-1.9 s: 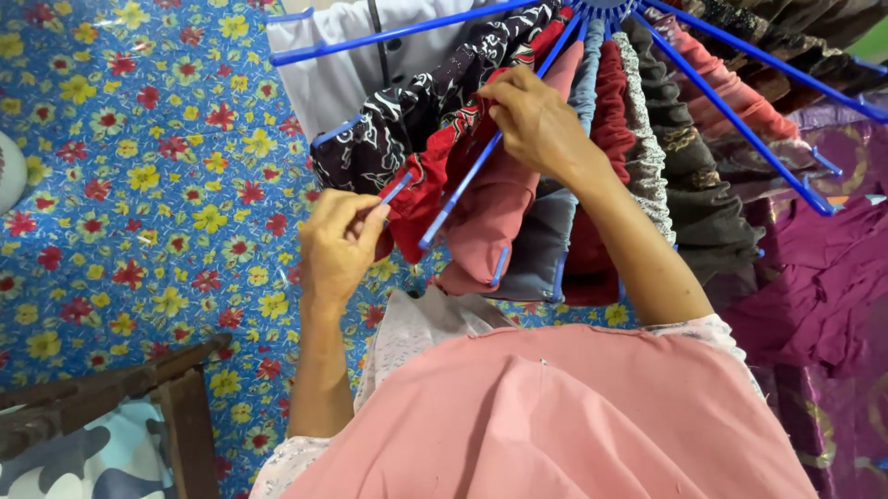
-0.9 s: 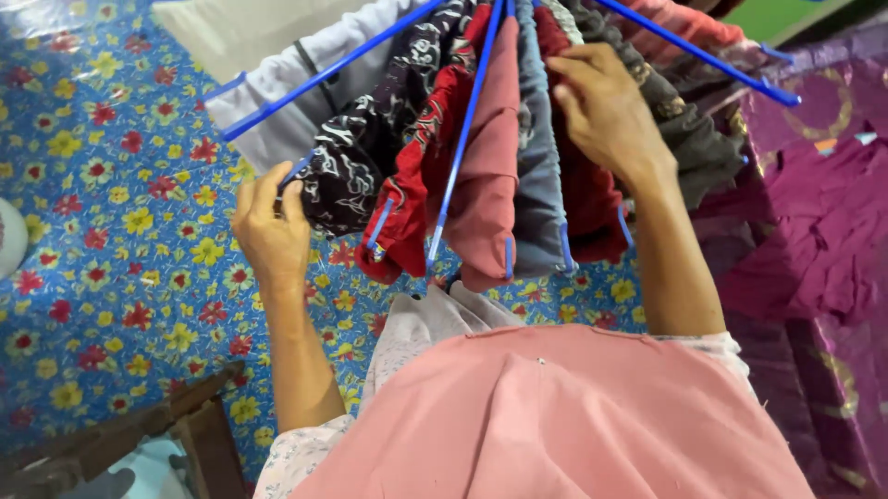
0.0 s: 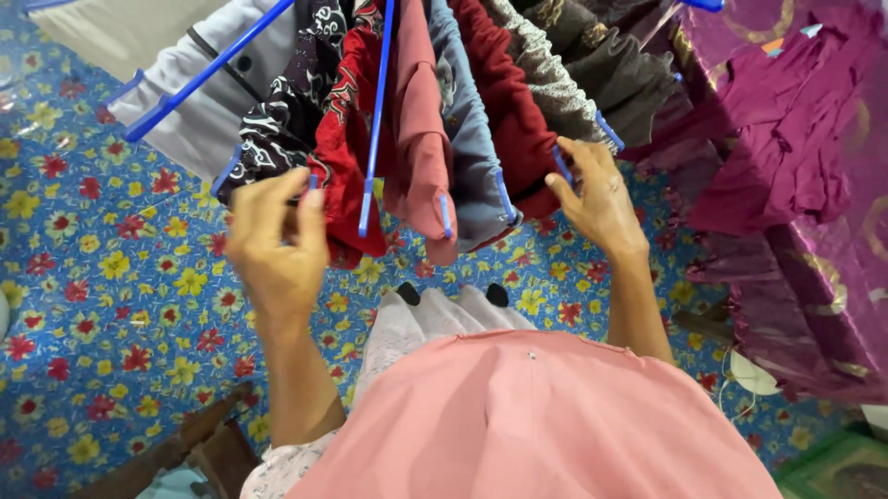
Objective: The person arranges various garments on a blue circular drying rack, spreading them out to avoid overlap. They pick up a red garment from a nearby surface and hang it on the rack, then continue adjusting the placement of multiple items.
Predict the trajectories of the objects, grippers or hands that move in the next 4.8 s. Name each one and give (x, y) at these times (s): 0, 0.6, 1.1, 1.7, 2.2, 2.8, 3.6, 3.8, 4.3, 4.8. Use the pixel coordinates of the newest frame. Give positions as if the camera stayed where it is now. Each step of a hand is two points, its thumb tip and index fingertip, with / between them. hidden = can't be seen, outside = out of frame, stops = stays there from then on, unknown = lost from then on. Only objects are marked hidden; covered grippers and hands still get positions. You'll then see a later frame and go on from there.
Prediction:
blue circular drying rack: (402, 14) (424, 4) outside outside outside outside outside outside outside (552, 4)
light blue garment: (469, 146) (474, 142) (497, 126) (512, 127) (590, 72) stops
coral pink patterned garment: (594, 5) (594, 5) (594, 5) (594, 5) (594, 5) (594, 5) (588, 92) (585, 91) (603, 106) (563, 84)
black garment with gold lace: hidden hidden hidden hidden hidden hidden (862, 9) (862, 9) (862, 9) (770, 57)
left hand: (315, 189)/(306, 167) (461, 87)/(454, 85) (461, 91)/(460, 81) (462, 83)/(462, 45) (534, 134)/(528, 118) (554, 110)/(545, 90) (574, 60)/(568, 54) (557, 34)/(551, 38) (547, 44)/(540, 31) (560, 55)/(555, 35)
right hand: (549, 178)/(556, 140) (482, 236)/(477, 213) (486, 238)/(481, 218) (521, 233)/(524, 195) (549, 221)/(562, 170) (678, 176)/(684, 163) (672, 144)/(675, 127) (655, 156)/(658, 136) (647, 180)/(648, 157) (656, 155)/(664, 121)

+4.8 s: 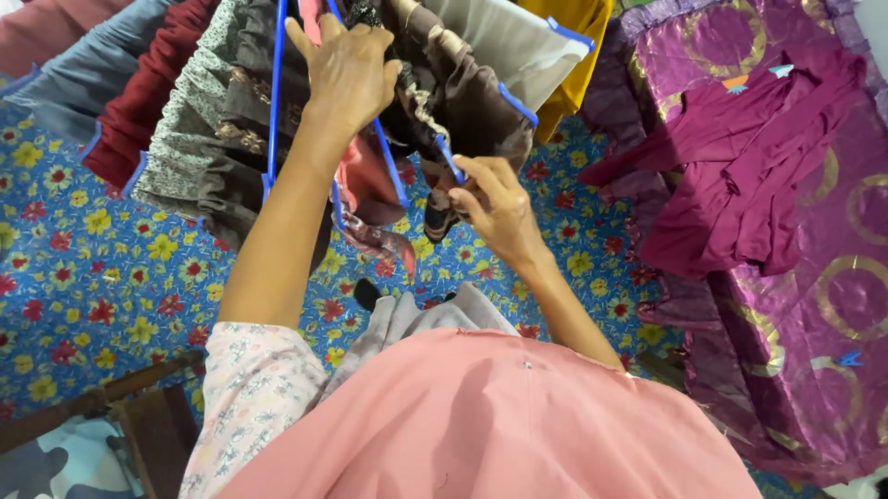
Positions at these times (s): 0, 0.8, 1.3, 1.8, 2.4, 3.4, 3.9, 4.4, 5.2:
blue circular drying rack: (298, 14) (273, 5) outside outside outside outside outside outside outside
black garment with gold lace: (419, 111) (345, 149) (311, 167) stops
taupe brown garment: (479, 97) (479, 97) (413, 158) (399, 145) (390, 136) (312, 140) stops
plain white garment: (520, 49) (520, 49) (520, 49) (520, 49) (520, 49) (403, 125) (367, 101) (376, 113) (342, 110)
left hand: (391, 66)/(386, 43) (353, 55)/(352, 39) (376, 93)/(384, 80) (356, 56)/(368, 41) (348, 41)/(365, 31) (355, 63)/(376, 35) (428, 216)/(418, 168) (420, 242)/(420, 213) (402, 263)/(402, 223)
right hand: (456, 192)/(459, 156) (417, 232)/(420, 213) (449, 223)/(452, 196) (431, 242)/(433, 211) (416, 247)/(419, 219) (435, 223)/(439, 197) (451, 109)/(436, 92) outside (462, 29)/outside

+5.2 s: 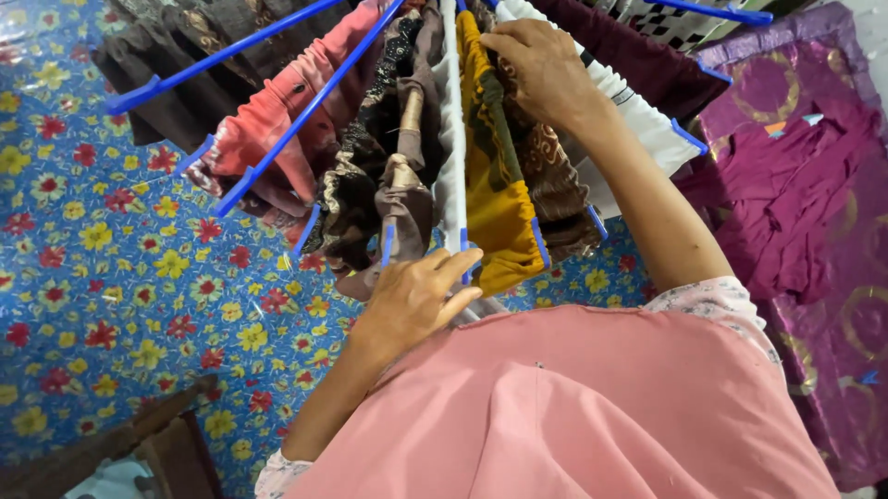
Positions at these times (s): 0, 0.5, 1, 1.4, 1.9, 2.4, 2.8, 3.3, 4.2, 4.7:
blue circular drying rack: (444, 7) (431, 2) outside outside outside outside outside outside outside outside
plain white garment: (452, 146) (418, 144) (349, 159) (342, 155) (286, 152) stops
mustard and olive garment: (493, 173) (468, 177) (440, 193) (427, 195) (396, 155) (393, 148) (361, 140) (356, 127) (365, 156) (333, 159)
left hand: (474, 290)/(476, 250) (455, 275)/(449, 235) (317, 257)/(312, 218) (324, 263)/(307, 224) (437, 297)/(413, 235) (418, 266)/(406, 227) (389, 227)/(370, 185) (392, 189)/(386, 159) (380, 256)/(361, 216) (367, 272)/(359, 232)
right hand: (520, 67)/(484, 36) (462, 67)/(455, 61) (449, 83)/(464, 82) (446, 88)/(452, 89) (453, 119)/(419, 119) (438, 142)/(404, 134) (429, 88)/(390, 79) (407, 85)/(384, 85) (421, 96)/(400, 99) (413, 98)/(387, 99)

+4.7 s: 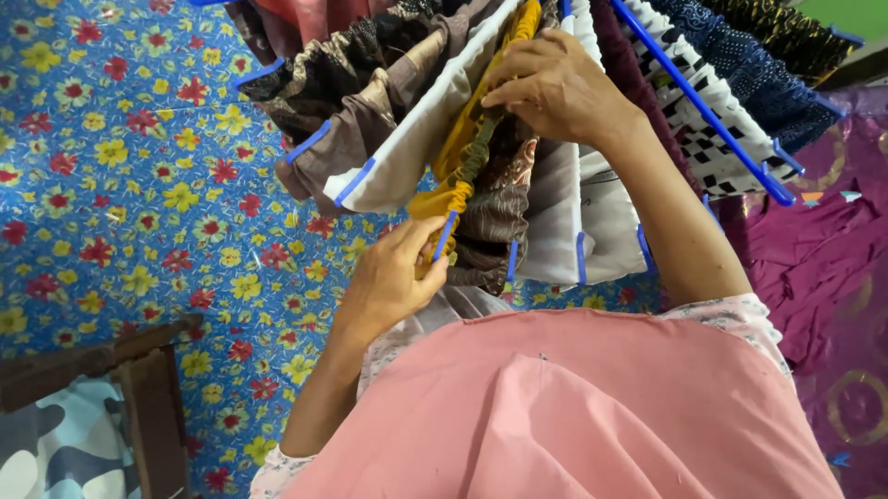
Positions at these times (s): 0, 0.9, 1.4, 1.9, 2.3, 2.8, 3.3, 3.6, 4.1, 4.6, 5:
blue circular drying rack: (555, 7) outside outside (563, 2) (562, 16) (555, 42) (561, 50) (551, 46) (548, 29) outside outside
plain white garment: (413, 125) (387, 164) (422, 149) (433, 144) (435, 146) (467, 163) stops
mustard and olive garment: (469, 150) (444, 203) (444, 203) (444, 203) (491, 184) (646, 281) stops
pale grey garment: (555, 201) (555, 201) (555, 201) (555, 201) (555, 201) (555, 201) (682, 245) (677, 255) (670, 233) (671, 211) (635, 250)
white garment with black stripes: (608, 208) (608, 208) (608, 208) (608, 208) (608, 208) (608, 208) (608, 208) (608, 208) (608, 208) (608, 208) (673, 196)
left hand: (441, 263)/(443, 223) (329, 233)/(324, 212) (371, 226)/(366, 208) (377, 232)/(359, 190) (389, 210)/(376, 185) (409, 299)/(398, 281) (532, 277)/(544, 261) (572, 155)/(575, 147) (559, 105)/(558, 103) (551, 62)/(544, 56) (571, 74)/(576, 65)
right hand: (516, 102)/(491, 97) (421, 125)/(409, 119) (497, 66)/(476, 57) (510, 89)/(490, 64) (511, 110)/(507, 87) (596, 132)/(592, 103) (610, 274)/(622, 223) (599, 277)/(610, 236) (602, 279)/(608, 246) (598, 286)/(602, 252) (642, 263)/(668, 230)

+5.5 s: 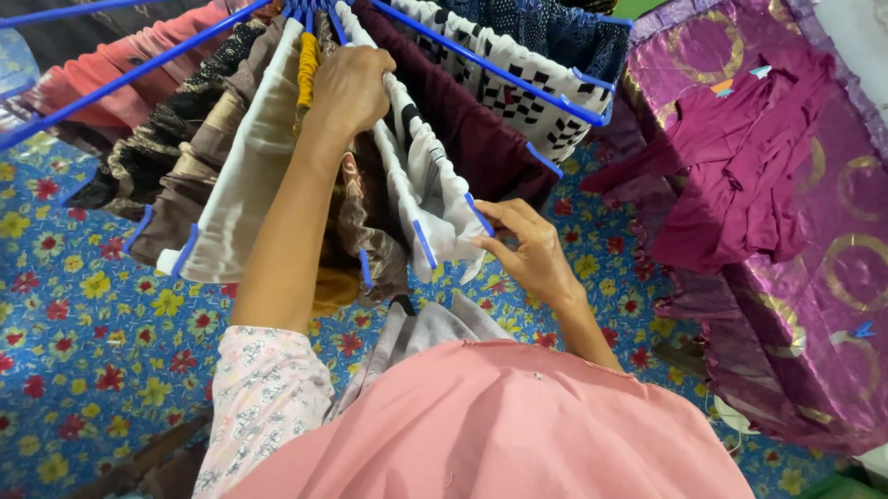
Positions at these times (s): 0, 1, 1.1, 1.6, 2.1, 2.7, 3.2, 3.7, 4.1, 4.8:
blue circular drying rack: (312, 7) (323, 4) (325, 6) (355, 14) (367, 27) (351, 29) (351, 29) outside outside outside
white garment with black stripes: (433, 159) (412, 194) (412, 194) (412, 194) (412, 194) (412, 194) (412, 194) (250, 155) (249, 163) (263, 155)
dark maroon garment: (472, 132) (447, 156) (444, 157) (452, 160) (444, 166) (271, 216) stops
left hand: (366, 85)/(389, 66) (377, 83)/(400, 60) (374, 77)/(397, 56) (385, 75)/(407, 59) (386, 114)/(405, 97) (336, 206)/(326, 179) (349, 269)/(313, 234) (351, 269)/(314, 221) (337, 255)/(319, 222) (328, 271)/(309, 231)
right hand: (475, 243)/(476, 204) (510, 235)/(511, 210) (507, 238)/(509, 213) (501, 254)/(500, 228) (487, 264)/(485, 237) (456, 263)/(447, 241) (399, 259)/(387, 244) (331, 232)/(314, 220) (313, 160)/(308, 139) (327, 67)/(311, 45)

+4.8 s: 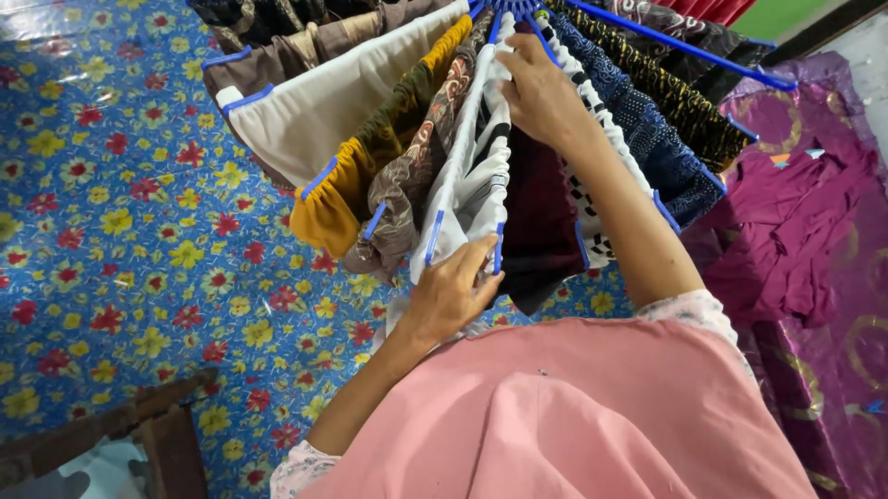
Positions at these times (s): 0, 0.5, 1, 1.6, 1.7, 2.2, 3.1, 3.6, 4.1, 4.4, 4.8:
blue circular drying rack: (508, 7) (521, 8) (523, 17) (518, 6) outside (528, 1) (503, 13) (495, 7) (493, 15) (493, 31) (504, 46)
mustard and olive garment: (368, 152) (368, 152) (368, 152) (368, 152) (368, 152) (368, 152) (379, 164) (378, 173) (387, 172) (386, 168) (390, 163)
brown batik garment: (416, 159) (419, 148) (414, 158) (422, 161) (424, 161) (421, 187) stops
white garment with black stripes: (493, 159) (495, 208) stops
left hand: (496, 276)/(492, 236) (386, 229)/(365, 204) (381, 227)/(375, 214) (381, 242)/(377, 230) (383, 244)/(379, 232) (407, 247)/(389, 217) (379, 235)/(364, 210) (336, 242)/(329, 223) (334, 245)/(328, 225) (331, 242)/(320, 223) (335, 233)/(324, 212)
right hand: (506, 86)/(499, 63) (482, 111)/(461, 95) (465, 121)/(431, 104) (475, 103)/(442, 88) (477, 111)/(443, 97) (437, 180)/(414, 162) (435, 129)/(416, 111) (410, 123)/(390, 115) (449, 103)/(429, 81) (523, 103)/(508, 81) (657, 168)/(651, 153)

